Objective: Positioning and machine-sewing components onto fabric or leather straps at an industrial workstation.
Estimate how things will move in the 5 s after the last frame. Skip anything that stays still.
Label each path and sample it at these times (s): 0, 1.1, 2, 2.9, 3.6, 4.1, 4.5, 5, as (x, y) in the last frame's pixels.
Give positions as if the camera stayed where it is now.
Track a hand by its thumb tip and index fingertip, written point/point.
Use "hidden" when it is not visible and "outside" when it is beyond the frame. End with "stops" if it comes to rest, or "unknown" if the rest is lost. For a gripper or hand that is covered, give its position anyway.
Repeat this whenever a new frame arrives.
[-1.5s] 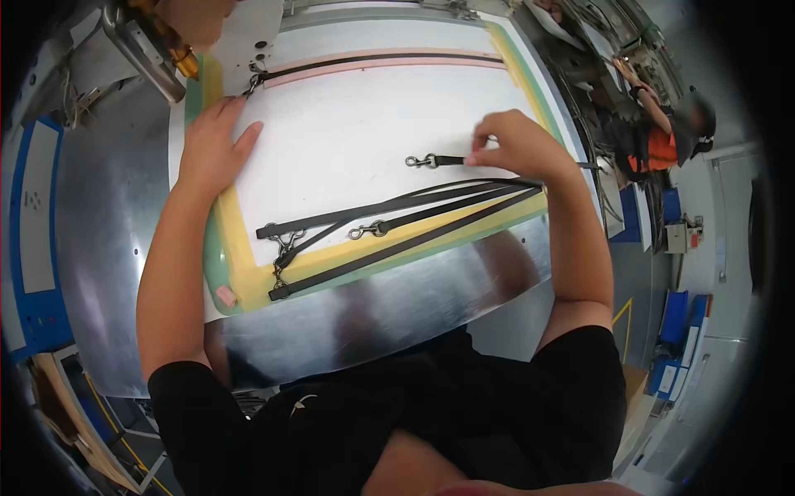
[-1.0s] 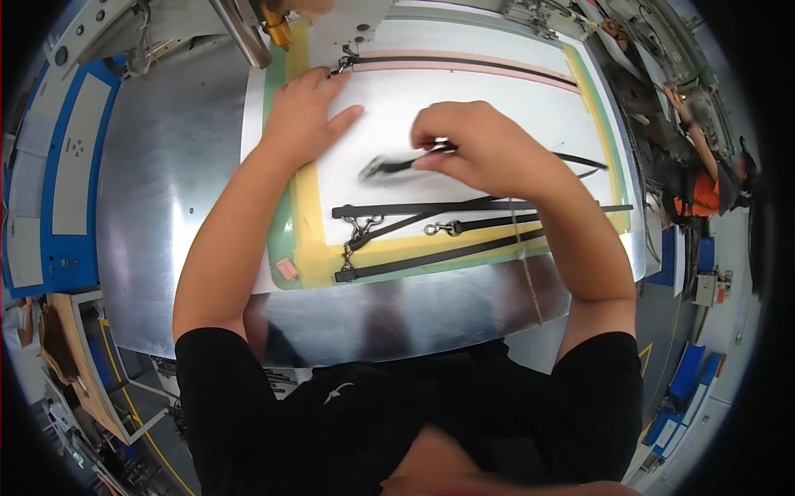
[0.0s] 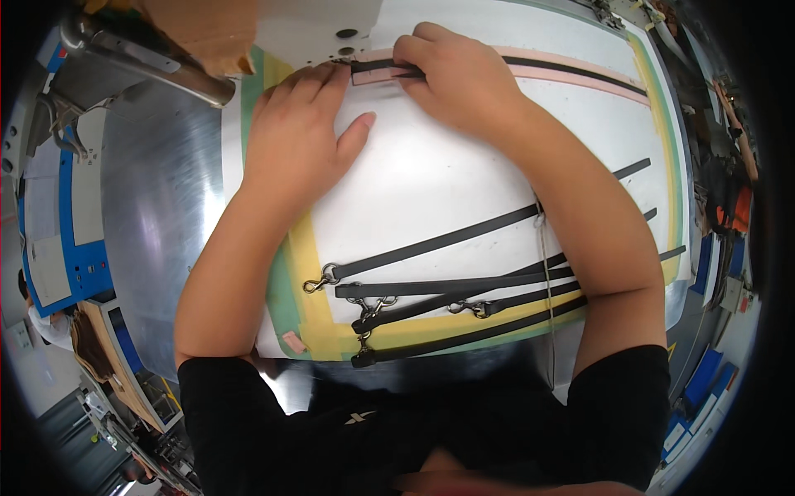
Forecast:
black strap with metal snap hook: (524, 62) (523, 61) (536, 61) (544, 64) (564, 70) (547, 65) (360, 70) (381, 65)
black thread snips on a cord: (407, 73) (406, 61) (413, 56) (422, 62) (413, 52) (385, 55) (383, 56) (392, 42)
left hand: (357, 113)/(340, 69) (379, 116)/(353, 70) (384, 117)/(359, 82) (384, 113)/(356, 66) (370, 120)/(341, 69) (355, 121)/(327, 71) (352, 121)/(326, 72) (345, 123)/(319, 73)
right hand: (411, 76)/(408, 62) (385, 72)/(395, 59) (385, 68)/(393, 53) (401, 68)/(398, 57) (416, 59)/(410, 33) (411, 53)/(406, 46) (417, 58)/(401, 53) (415, 35)/(404, 23)

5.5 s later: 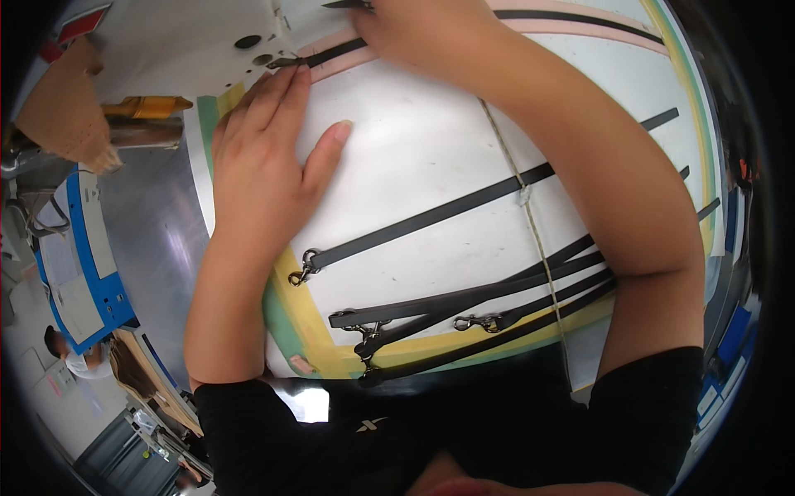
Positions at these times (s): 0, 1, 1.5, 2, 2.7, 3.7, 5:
black strap with metal snap hook: (515, 14) (515, 15) (504, 15) (500, 14) (494, 17) (499, 16) (383, 32)
black thread snips on a cord: (352, 5) (384, 58) (384, 70) (381, 65) (379, 70) (381, 66) (406, 46)
left hand: (338, 130)/(304, 71) (350, 119)/(302, 66) (357, 109)/(307, 57) (354, 109)/(304, 59) (349, 115)/(299, 64) (352, 112)/(301, 63) (327, 107)/(282, 67)
right hand: (377, 7)/outside (394, 50)/(349, 44) (395, 57)/(348, 51) (393, 63)/(347, 53) (387, 64)/(346, 57) (394, 60)/(352, 53) (433, 42)/(426, 41)

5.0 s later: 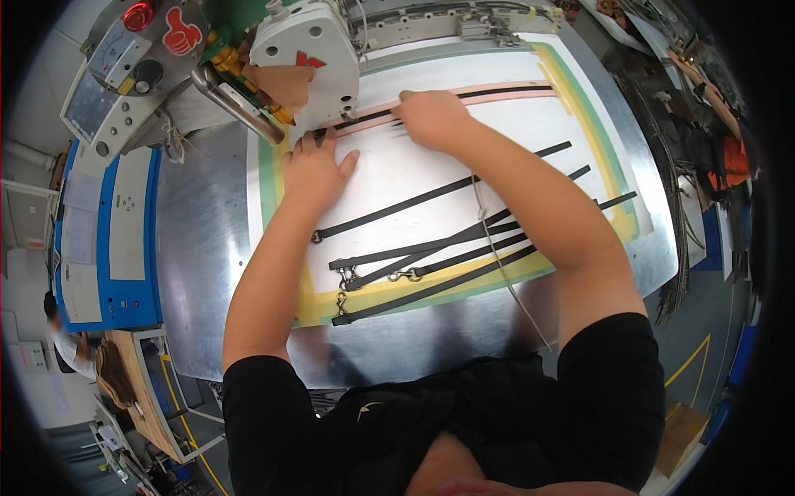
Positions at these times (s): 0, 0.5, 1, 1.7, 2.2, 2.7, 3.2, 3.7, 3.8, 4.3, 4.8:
black strap with metal snap hook: (388, 113) (399, 111) (400, 112) (386, 113) (385, 113) (363, 117) (317, 132) (307, 140) (304, 139) (296, 141) (293, 149)
black thread snips on a cord: (400, 122) (411, 124) (405, 129) (448, 118) (450, 115) (462, 112) (434, 115) (446, 124) (449, 125) (445, 128) (443, 131)
left hand: (352, 155)/(328, 128) (365, 153)/(343, 126) (376, 152)/(361, 122) (398, 147)/(376, 116) (400, 146)/(380, 116) (383, 148)/(361, 121) (401, 142)/(378, 114) (402, 143)/(383, 115) (398, 144)/(380, 117) (222, 180)/(210, 177) (211, 174)/(197, 183)
right hand: (415, 119)/(412, 119) (428, 121)/(422, 121) (422, 122)/(407, 117) (463, 115)/(441, 105) (468, 112)/(446, 103) (477, 109)/(452, 103) (452, 115)/(428, 107) (460, 124)/(444, 115) (460, 125)/(443, 116) (457, 127)/(445, 120) (457, 133)/(447, 126)

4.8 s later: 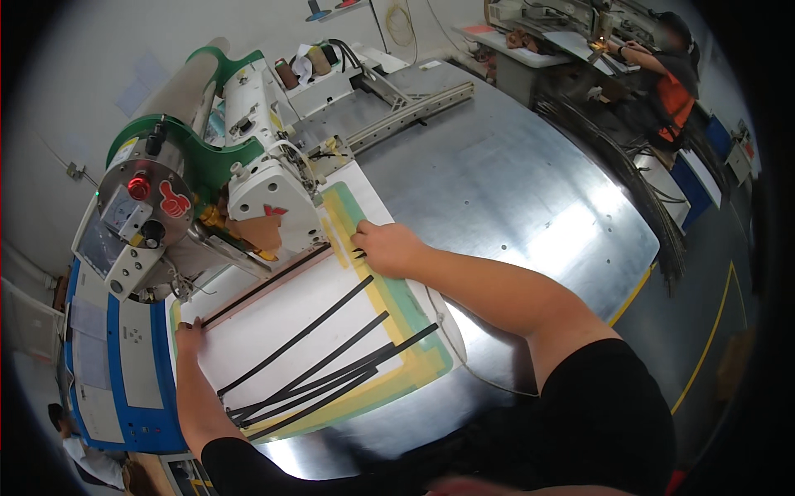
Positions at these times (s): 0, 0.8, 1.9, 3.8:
black strap with metal snap hook: (261, 288) (259, 330) (300, 381) (356, 489)
black thread snips on a cord: (360, 253) (366, 252) (350, 250) (388, 240)
left hand: (196, 319)/(187, 327) (182, 396)/(196, 413) (253, 474)/(257, 481) outside
right hand: (371, 251)/(363, 246) (369, 260)/(361, 246) (360, 254)/(346, 247) (382, 247)/(374, 237)

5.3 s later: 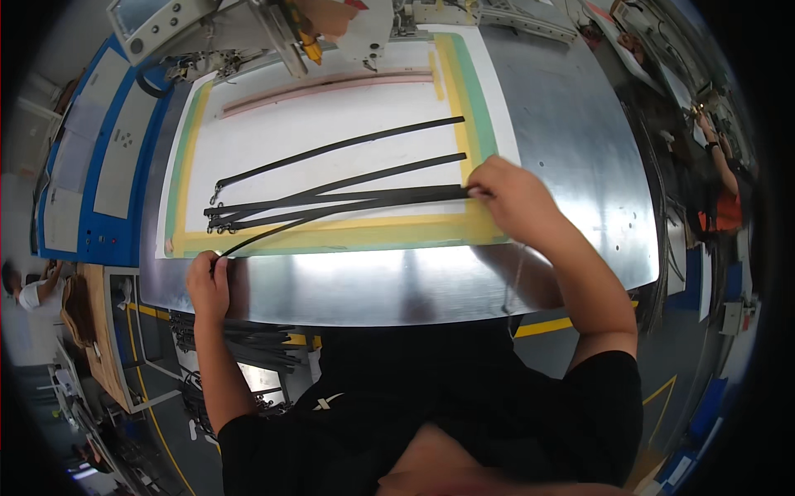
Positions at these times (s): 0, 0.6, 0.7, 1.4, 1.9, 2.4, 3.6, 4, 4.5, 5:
black strap with metal snap hook: (342, 208) (438, 182) (441, 170) (497, 146) (458, 137) (438, 163) (512, 90) (514, 91) (508, 91) (436, 94)
black thread snips on a cord: (477, 191) (506, 166) (515, 153) (579, 147) (567, 157) (420, 163) (422, 97) (420, 97) (422, 79) (433, 84)
left hand: (220, 261)/(214, 260) (345, 141)/(336, 138) (341, 132)/(332, 130) (346, 134)/(338, 132) (352, 160)/(347, 149) (369, 175)/(370, 166) (366, 99)/(380, 88) (365, 99)/(380, 87) (365, 109)/(379, 86) (374, 108)/(386, 87)
right hand: (479, 191)/(475, 184) (488, 162)/(501, 163) (497, 149)/(512, 155) (565, 141)/(576, 146) (553, 152)/(564, 157) (414, 179)/(403, 162) (424, 87)/(403, 90) (422, 86)/(400, 89) (420, 79)/(403, 71) (390, 83)/(391, 77)

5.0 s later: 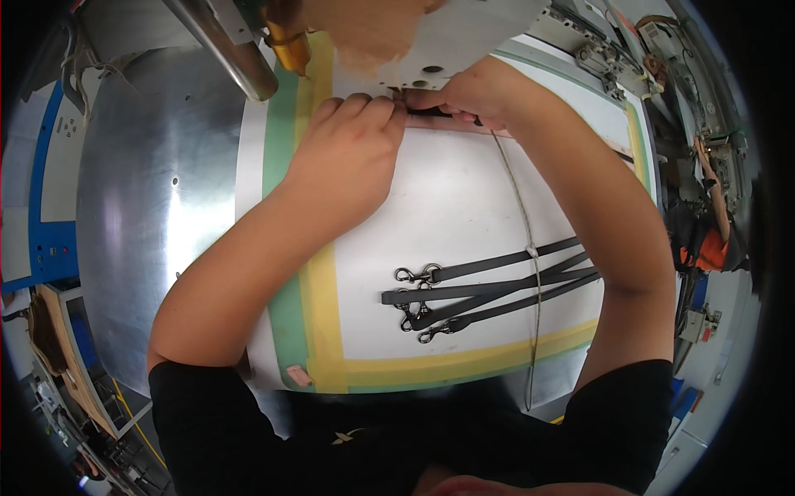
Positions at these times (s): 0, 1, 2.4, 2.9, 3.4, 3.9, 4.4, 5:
black strap with metal snap hook: (460, 117) (546, 126) (534, 125) (525, 121) (609, 150) (445, 108) (436, 104) (548, 126)
black thread snips on a cord: (472, 118) (471, 149) hidden hidden hidden (479, 111) (490, 95) (442, 144)
left hand: (375, 145)/(397, 109) (372, 139)/(398, 97) (364, 140)/(389, 100) (368, 140)/(394, 98) (385, 145)/(398, 107) (387, 147)/(398, 111) (386, 146)/(395, 113) (408, 152)/(405, 99)
right hand: (404, 103)/(404, 92) (498, 153)/(483, 125) (613, 151)/(627, 138) (542, 122)/(553, 84) (430, 101)/(447, 65) (407, 96)/(409, 85) (476, 145)/(460, 133) (457, 134)/(443, 127)

